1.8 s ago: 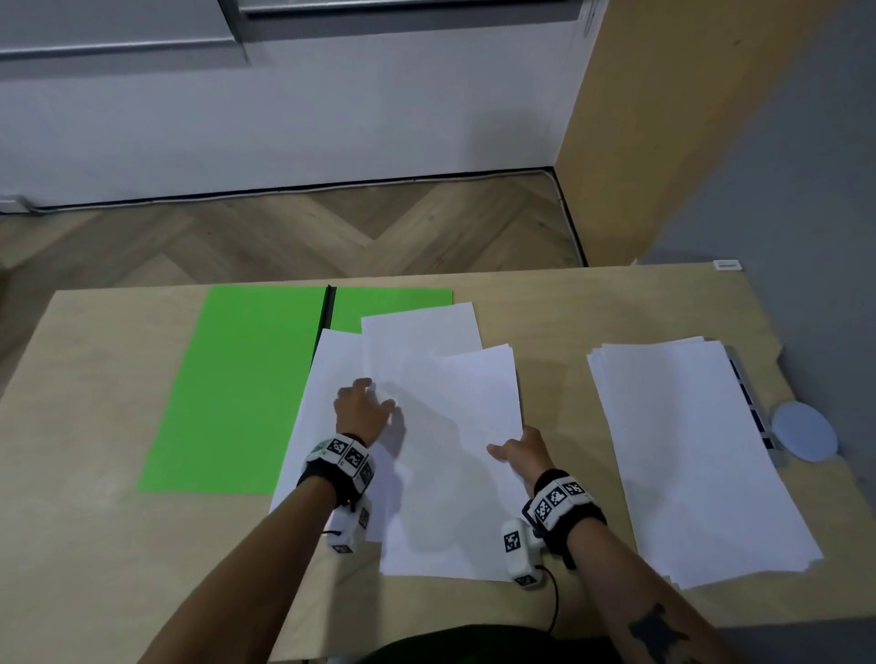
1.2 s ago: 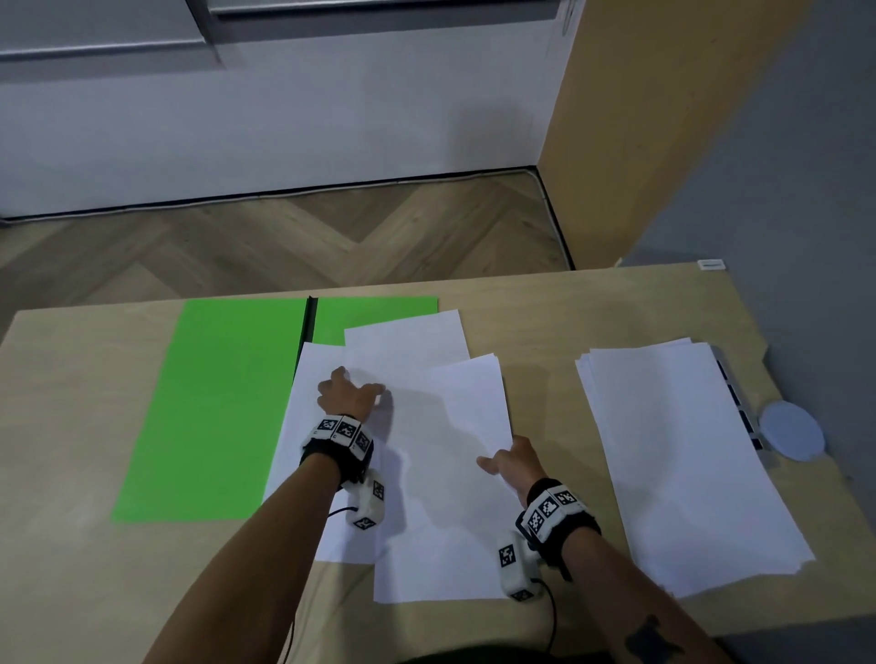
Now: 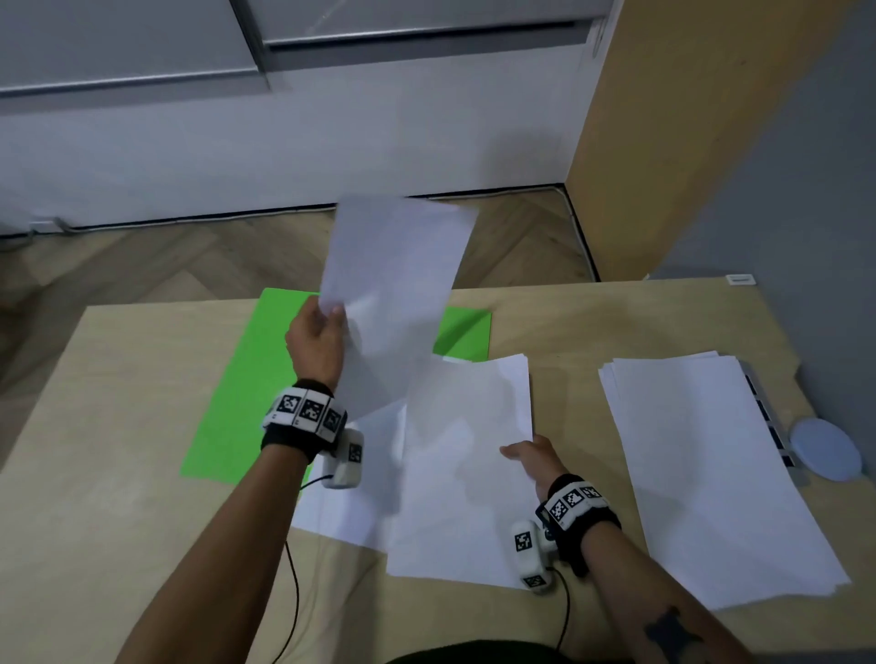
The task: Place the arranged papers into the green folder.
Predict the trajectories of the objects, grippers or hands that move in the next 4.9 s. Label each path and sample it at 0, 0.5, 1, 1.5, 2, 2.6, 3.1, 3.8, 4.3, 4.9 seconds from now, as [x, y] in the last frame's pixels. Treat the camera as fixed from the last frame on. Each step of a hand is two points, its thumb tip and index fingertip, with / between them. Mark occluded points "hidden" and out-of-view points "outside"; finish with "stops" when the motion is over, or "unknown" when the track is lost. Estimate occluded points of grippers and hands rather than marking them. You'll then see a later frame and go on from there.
stack of white paper: [463, 470] [465, 476] [513, 517] [454, 475] [454, 475] [460, 480] [456, 467] [453, 399] [470, 352] [455, 380]
white paper sheet: [390, 304] [389, 344] [455, 452] hidden hidden hidden hidden hidden hidden hidden
white paper sheet: [364, 472] [364, 472] [364, 472] [397, 441] [396, 440] [344, 291] [443, 465] hidden hidden hidden
left hand: [338, 310]/[340, 311] [331, 313]/[335, 305] [402, 418]/[400, 423] [373, 416]/[355, 402] [343, 417]/[344, 411] [294, 302]/[294, 290] [391, 428]/[385, 420] [425, 405]/[402, 379] [418, 360]/[413, 328] [427, 405]/[408, 361]
right hand: [502, 447]/[525, 439] [505, 447]/[524, 442] [526, 403]/[529, 410] [490, 447]/[522, 438] [493, 447]/[523, 440] [492, 449]/[513, 441] [513, 396]/[510, 426] [491, 402]/[492, 377] [514, 354]/[525, 332] [488, 388]/[502, 377]

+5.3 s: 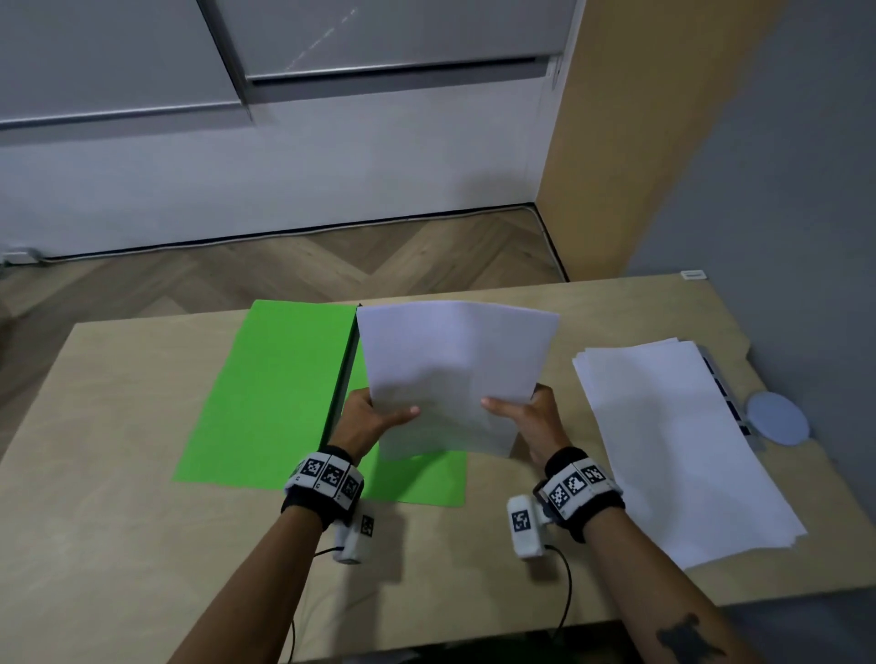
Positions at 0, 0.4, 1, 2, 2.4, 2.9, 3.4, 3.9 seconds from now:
stack of white paper: [453, 376] [482, 369] [618, 411] [657, 445] stops
left hand: [422, 417]/[410, 395] [438, 395]/[436, 390] [574, 408]/[570, 393] [633, 428]/[583, 421] [626, 430]/[598, 420] [623, 417]/[597, 410] [640, 408]/[614, 393] [631, 413]/[614, 395]
right hand: [481, 405]/[490, 386] [509, 392]/[523, 381] [662, 408]/[667, 387] [680, 421]/[726, 425] [672, 427]/[725, 424] [672, 427]/[724, 421] stops

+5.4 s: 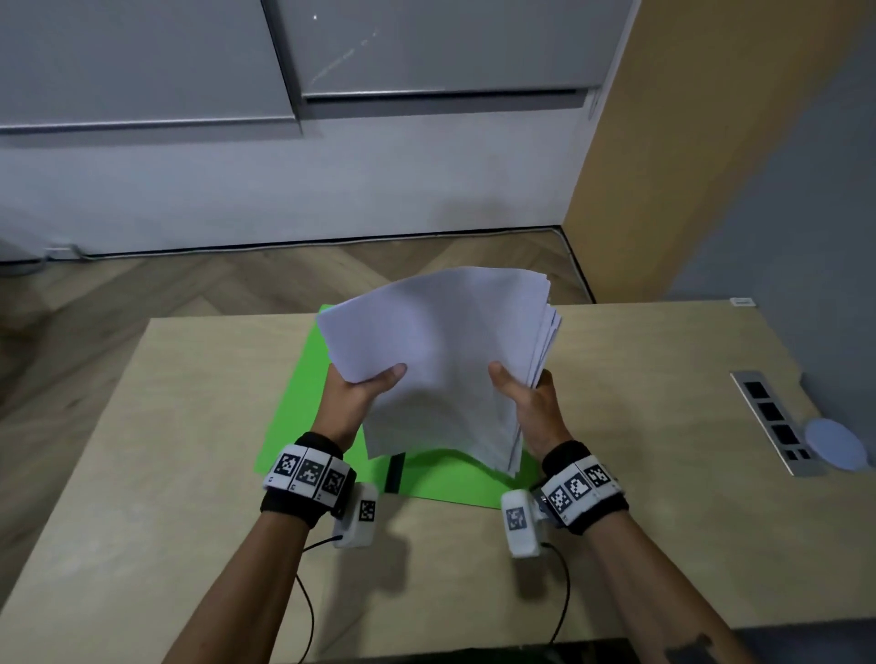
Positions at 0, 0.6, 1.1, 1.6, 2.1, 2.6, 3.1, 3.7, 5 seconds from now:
stack of white paper: [445, 367] [459, 403] [461, 413] [469, 381] [491, 368] [488, 384] [492, 359] [475, 344] [532, 395]
left hand: [403, 371]/[389, 340] [428, 416]/[414, 383] [425, 413]/[412, 375] [429, 401]/[416, 364] [446, 383]/[435, 358] [456, 394]/[443, 373] [434, 300]/[437, 276] [425, 320]/[413, 329] [438, 382]/[439, 367]
right hand: [493, 365]/[505, 359] [487, 424]/[499, 402] [498, 421]/[511, 386] [501, 405]/[518, 375] [525, 391]/[541, 359] [510, 411]/[525, 397] [523, 357]/[542, 366] [539, 345]/[593, 297] [617, 415]/[614, 402]

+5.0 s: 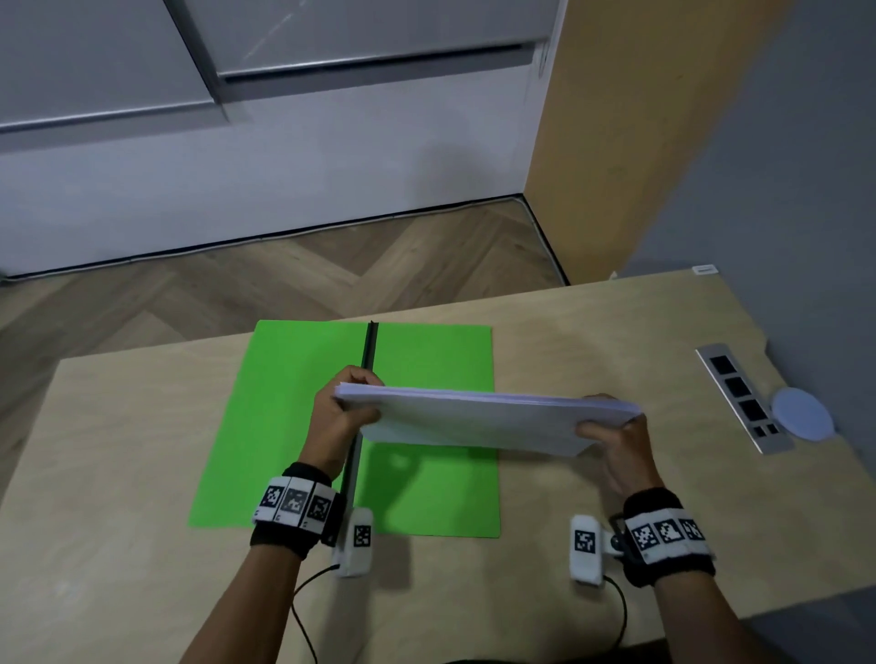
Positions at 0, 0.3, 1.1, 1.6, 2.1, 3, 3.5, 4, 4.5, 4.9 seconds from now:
stack of white paper: [482, 418] [483, 422] [484, 409] [488, 413] [485, 402] [478, 396] [470, 368] [463, 347] [455, 384] [455, 396]
left hand: [375, 415]/[375, 398] [394, 429]/[394, 407] [397, 371]/[389, 381] [371, 370]/[372, 367] [386, 395]/[375, 379] [379, 392]/[373, 377] [445, 348]/[440, 343] [412, 346]/[408, 335] [424, 394]/[403, 357] [421, 408]/[403, 370]
right hand: [575, 429]/[572, 413] [561, 424]/[565, 407] [565, 420]/[567, 407] [560, 413]/[569, 400] [571, 401]/[578, 391] [543, 396]/[558, 385] [474, 332]/[493, 317] [513, 338]/[524, 335] [488, 377]/[502, 360] [492, 394]/[501, 366]

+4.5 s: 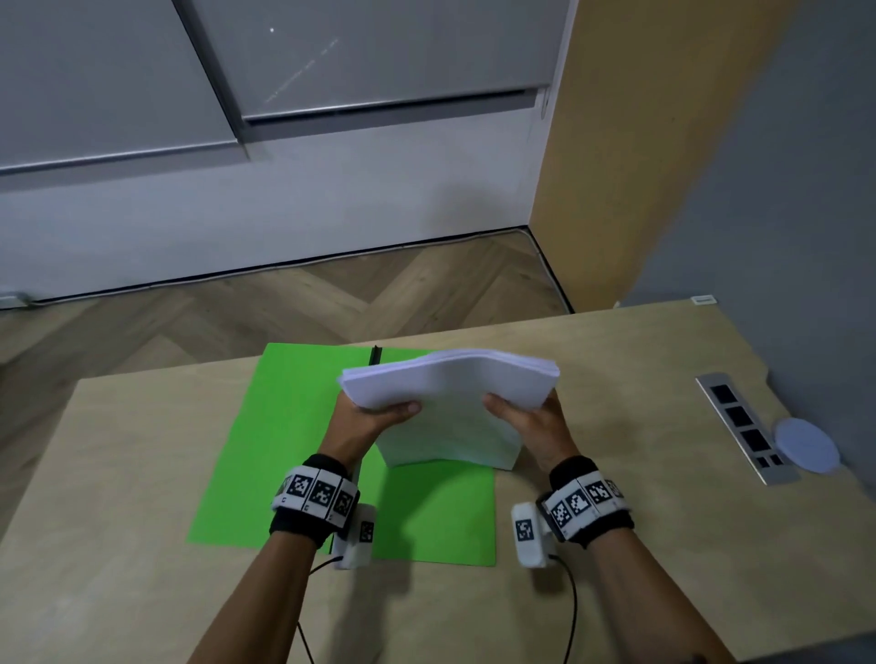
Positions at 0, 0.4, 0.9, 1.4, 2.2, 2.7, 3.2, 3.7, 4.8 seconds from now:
stack of white paper: [450, 407] [449, 418] [443, 419] [443, 415] [439, 409] [416, 371] [453, 440] [463, 445] [469, 440]
left hand: [419, 415]/[401, 380] [415, 429]/[401, 392] [404, 421]/[397, 389] [404, 422]/[390, 385] [411, 381]/[393, 382] [316, 353]/[311, 345] [382, 441]/[370, 419] [388, 440]/[378, 403] [389, 453]/[382, 428]
right hand: [482, 401]/[496, 384] [485, 417]/[495, 390] [482, 417]/[493, 394] [481, 412]/[493, 385] [453, 389]/[480, 385] [515, 376]/[540, 337] [524, 435]/[541, 417] [527, 451]/[538, 431] [530, 452]/[547, 429]

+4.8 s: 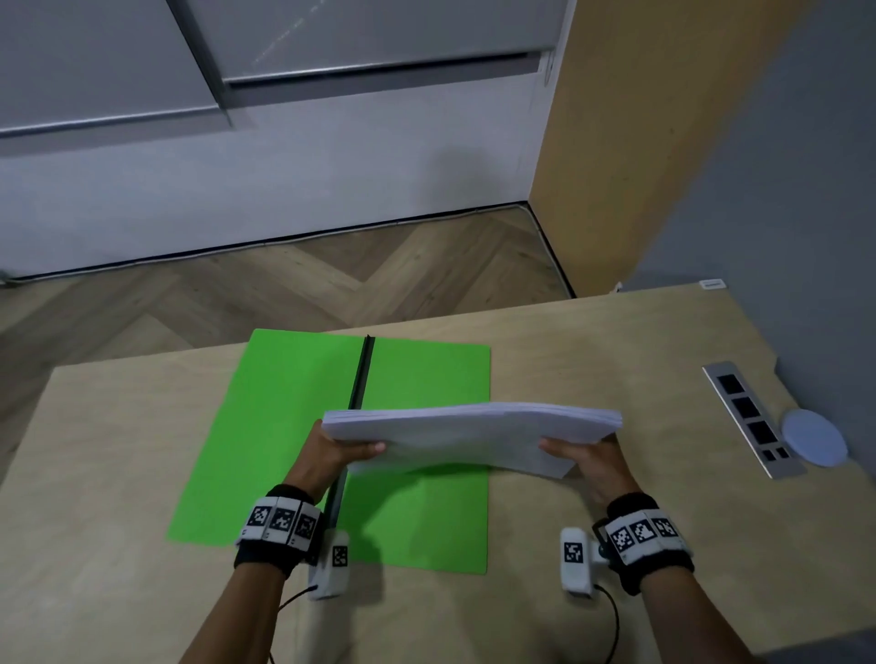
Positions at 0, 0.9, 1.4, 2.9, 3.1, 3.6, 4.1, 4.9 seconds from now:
stack of white paper: [468, 438] [435, 388] [436, 381] [426, 411] [424, 403] [429, 406] [430, 400] [427, 447]
left hand: [383, 455]/[375, 424] [410, 378]/[398, 379] [387, 378]/[377, 370] [395, 435]/[379, 394] [396, 437]/[379, 399] [396, 446]/[383, 411] [391, 445]/[385, 419] [363, 441]/[364, 440]
right hand: [533, 449]/[550, 425] [463, 346]/[476, 325] [479, 384]/[489, 362] [453, 434]/[470, 403] [454, 423]/[475, 401] [454, 436]/[472, 410] [452, 431]/[477, 414] [452, 448]/[482, 437]

